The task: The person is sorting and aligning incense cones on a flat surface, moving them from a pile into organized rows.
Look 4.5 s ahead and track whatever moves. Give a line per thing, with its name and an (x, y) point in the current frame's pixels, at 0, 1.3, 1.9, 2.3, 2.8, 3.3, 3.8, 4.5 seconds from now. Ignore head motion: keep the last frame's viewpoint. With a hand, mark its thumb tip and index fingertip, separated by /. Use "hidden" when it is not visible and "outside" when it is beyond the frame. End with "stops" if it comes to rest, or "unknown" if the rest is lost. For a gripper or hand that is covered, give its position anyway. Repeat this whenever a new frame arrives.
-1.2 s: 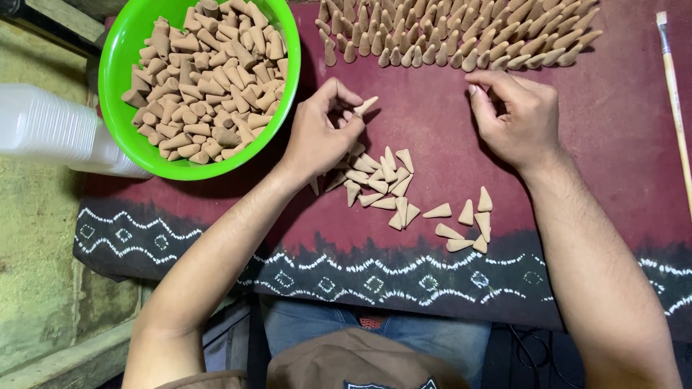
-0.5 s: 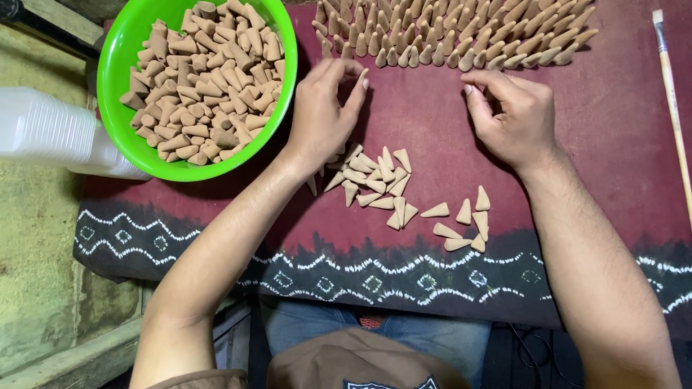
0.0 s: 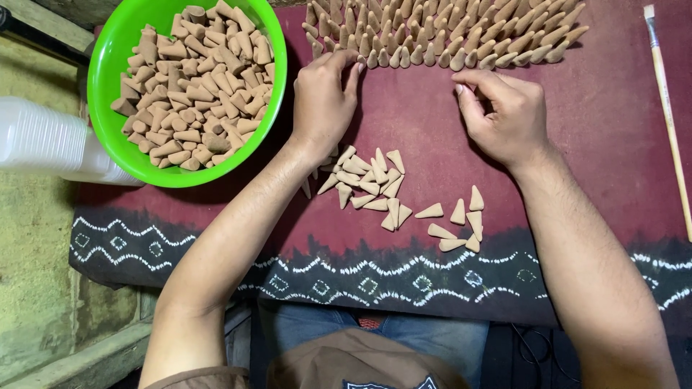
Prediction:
tan incense cone: hidden hidden (352, 80) (351, 62) stops
tan incense cone: hidden hidden hidden hidden hidden hidden (353, 129) (336, 67)
left hand: (362, 67)/(358, 53) (393, 173)/(364, 166) (345, 84)/(347, 67) (325, 80)/(341, 45) (323, 79)/(341, 42) (358, 179)/(369, 162) (348, 139)/(354, 129) (334, 72)/(337, 63)

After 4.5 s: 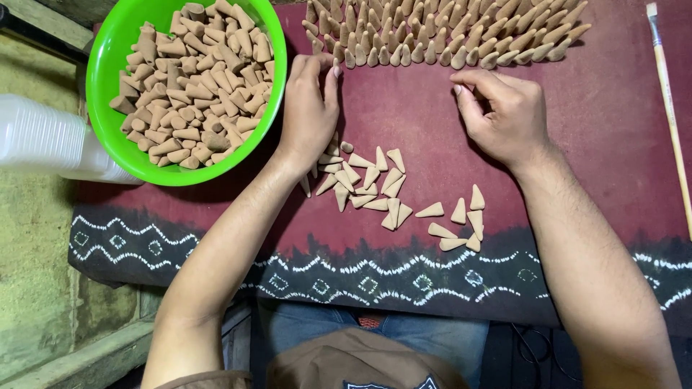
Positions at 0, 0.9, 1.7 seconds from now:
left hand: (333, 70)/(336, 61) (337, 70)/(334, 56) (349, 153)/(345, 145)

